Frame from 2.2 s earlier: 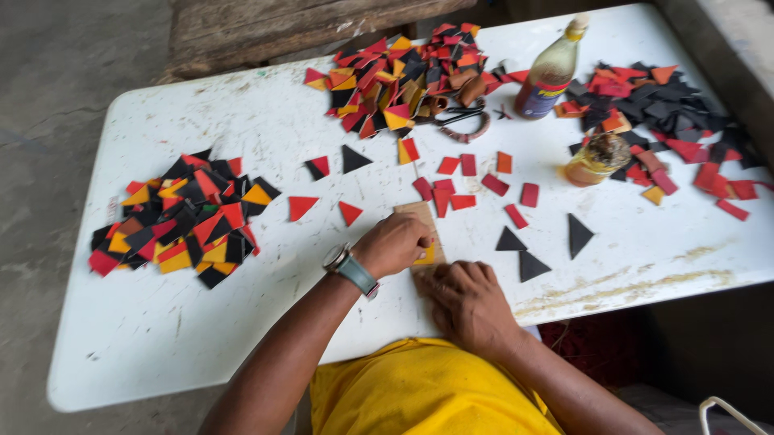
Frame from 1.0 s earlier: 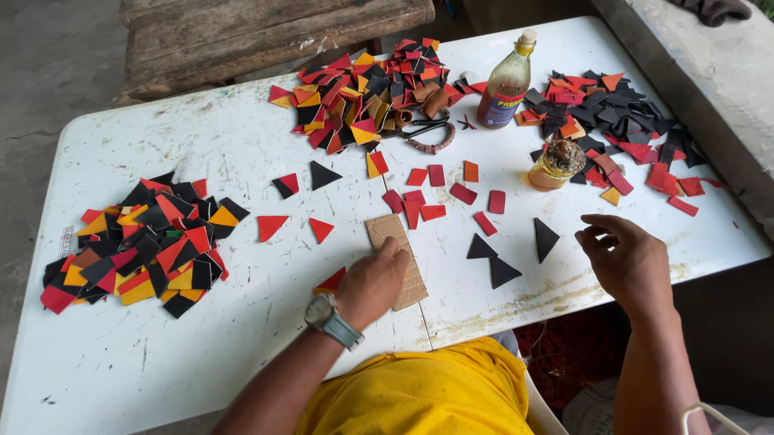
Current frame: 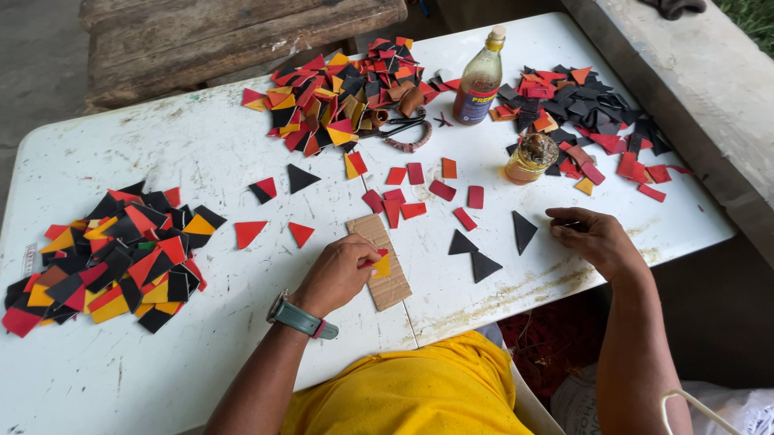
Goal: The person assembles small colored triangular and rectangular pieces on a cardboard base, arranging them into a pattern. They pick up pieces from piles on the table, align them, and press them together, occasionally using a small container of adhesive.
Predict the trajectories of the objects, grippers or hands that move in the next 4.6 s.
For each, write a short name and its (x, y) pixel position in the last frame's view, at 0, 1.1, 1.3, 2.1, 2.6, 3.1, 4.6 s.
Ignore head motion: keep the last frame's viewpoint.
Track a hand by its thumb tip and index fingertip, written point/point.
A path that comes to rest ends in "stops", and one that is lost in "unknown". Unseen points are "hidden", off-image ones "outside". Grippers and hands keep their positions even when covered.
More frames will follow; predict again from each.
black leather triangle: (483, 266) (485, 277) (491, 271) (399, 265) stops
left hand: (371, 268)/(376, 257) (373, 275)/(372, 261) (371, 272)/(373, 259) (373, 271)/(376, 261) (374, 272)/(376, 261) (374, 272)/(375, 261) (349, 306)/(330, 262)
right hand: (553, 229)/(551, 215) (480, 286)/(493, 271) (488, 276)/(488, 258) (412, 262)/(418, 259) (412, 265)/(418, 262) (411, 266)/(416, 261) (418, 295)/(423, 242)

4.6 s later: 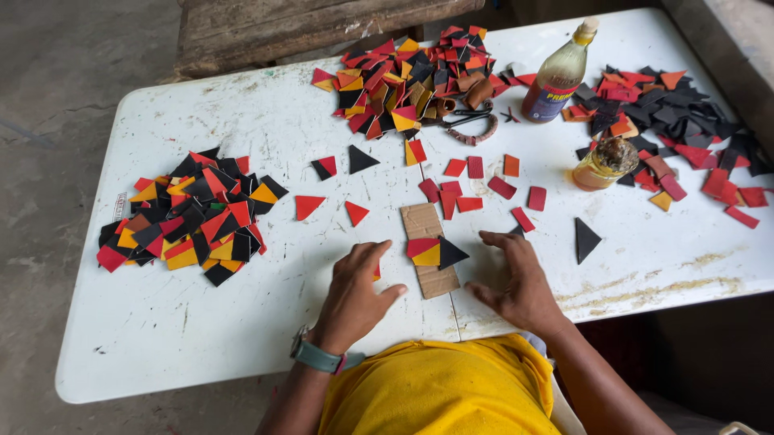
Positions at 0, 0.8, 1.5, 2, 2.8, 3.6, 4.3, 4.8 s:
left hand: (402, 289)/(387, 244) (418, 273)/(409, 241) (420, 283)/(404, 238) (425, 283)/(405, 227) (444, 327)/(426, 326) (444, 328)/(434, 325) (433, 315)/(430, 310) (425, 266)/(425, 239)
right hand: (472, 288)/(484, 235) (457, 289)/(465, 236) (459, 283)/(468, 232) (466, 275)/(473, 238) (469, 292)/(466, 280) (466, 269)/(467, 251) (456, 266)/(461, 244) (445, 266)/(456, 243)

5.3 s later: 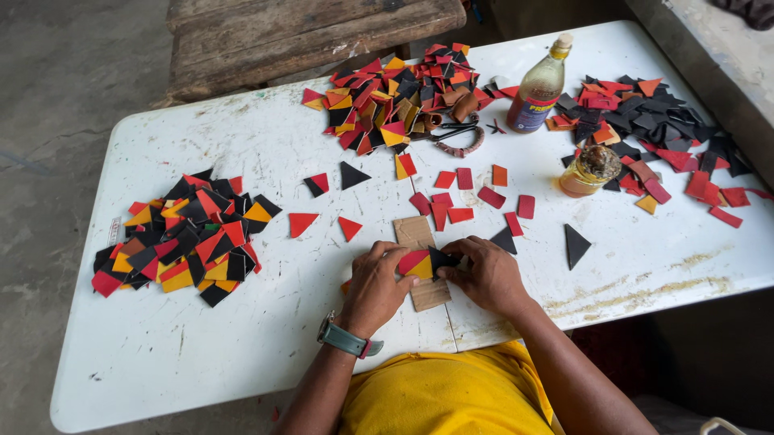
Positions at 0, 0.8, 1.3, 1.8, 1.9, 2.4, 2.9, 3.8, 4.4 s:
black leather triangle: (440, 260) (446, 262) (473, 269) (469, 268) (467, 276) (457, 300) (491, 290) (448, 260) (438, 261)
left hand: (416, 284)/(405, 250) (420, 276)/(409, 257) (417, 267)/(421, 250) (419, 265)/(419, 240) (419, 265)/(414, 233) (419, 248)/(416, 230) (397, 305)/(391, 294) (421, 317)/(416, 293) (430, 315)/(421, 277)
right hand: (440, 272)/(447, 251) (452, 264)/(445, 255) (488, 267)/(477, 258) (483, 267)/(477, 256) (480, 273)/(475, 259) (470, 296)/(472, 286) (503, 294)/(507, 285) (460, 258)/(458, 253) (445, 254)/(450, 244)

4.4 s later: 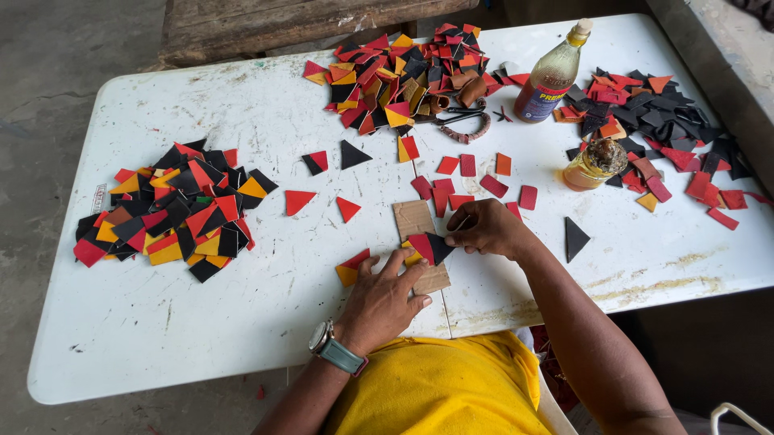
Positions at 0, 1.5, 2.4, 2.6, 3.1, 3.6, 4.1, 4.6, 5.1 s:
crimson and yellow leather piece: (418, 249) (419, 248) (417, 251) (417, 251) (417, 251) (417, 251) (417, 251) (419, 248) (361, 247)
black leather triangle: (439, 248) (439, 248) (521, 276) (519, 274) (515, 272) stops
left hand: (429, 302)/(422, 263) (428, 303)/(423, 262) (415, 289)/(404, 237) (345, 260)/(325, 223) (311, 259)/(289, 233) (306, 257)/(293, 238) (321, 255)/(309, 240) (415, 262)/(409, 239) (353, 246)/(351, 239)
right hand: (448, 242)/(452, 232) (450, 244)/(455, 236) (531, 274)/(531, 259) (531, 272)/(532, 259) (526, 272)/(530, 263) (532, 268)/(531, 251) (521, 273)/(521, 259) (517, 283)/(523, 265) (517, 282)/(518, 264)

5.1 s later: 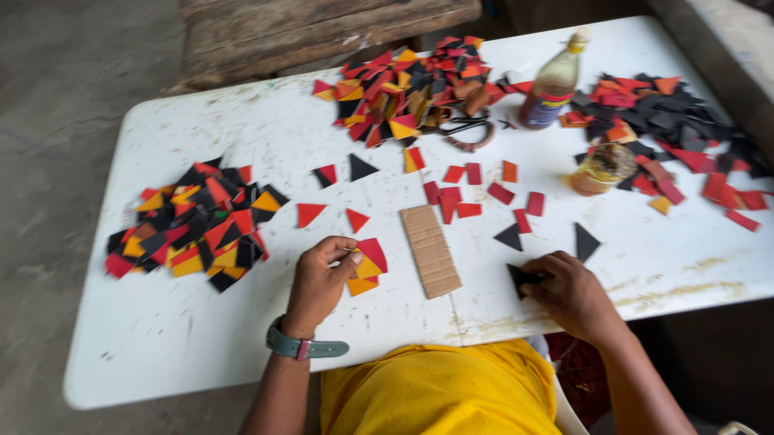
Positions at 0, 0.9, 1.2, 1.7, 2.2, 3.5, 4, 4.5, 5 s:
crimson and yellow leather piece: (369, 257) (304, 293) stops
bright red and yellow leather piece: (363, 284) (362, 277) (402, 291) (408, 280) (406, 288) (424, 259) (421, 250) stops
left hand: (361, 257)/(359, 250) (367, 284)/(359, 270) (401, 289)/(395, 280) (410, 282)/(407, 265) (414, 288)/(405, 252) (420, 257)/(413, 228) (417, 253)/(416, 233) (399, 286)/(394, 286) (408, 309)/(399, 306)
right hand: (525, 289)/(527, 271) (530, 280)/(531, 266) (488, 296)/(489, 252) (450, 316)/(449, 258) (435, 329)/(420, 281) (450, 301)/(445, 284) (476, 304)/(468, 293) (534, 298)/(532, 287) (535, 231)/(532, 219)

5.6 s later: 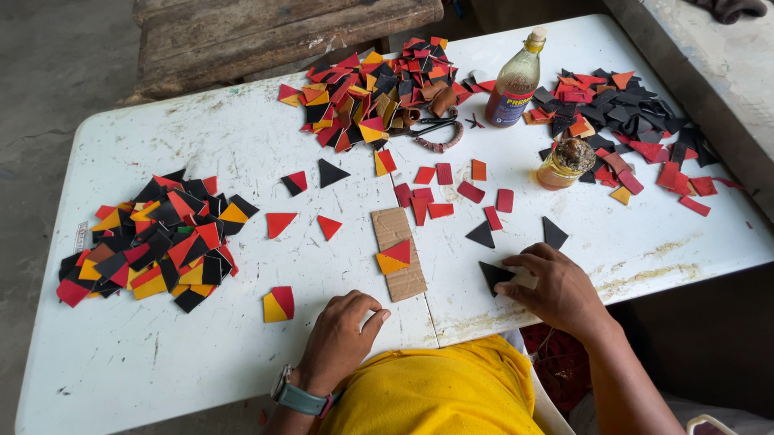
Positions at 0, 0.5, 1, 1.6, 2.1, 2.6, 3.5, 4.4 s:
long black leather triangle: (553, 233) (553, 233) (553, 233) (548, 243) (425, 257) (416, 251) (421, 259) (417, 252)
left hand: (384, 318)/(376, 312) (390, 322)/(380, 319) (391, 324)/(381, 320) (388, 322)/(379, 317) (385, 281)/(392, 267) (384, 268)/(399, 252) (385, 271)/(398, 255) (368, 243)/(374, 233)
right hand: (500, 290)/(506, 262) (530, 238)/(528, 227) (457, 226)/(451, 218) (549, 250)/(562, 236) (438, 243)/(435, 239) (431, 238)/(435, 238) (427, 255)/(418, 225) (551, 199)/(575, 179)

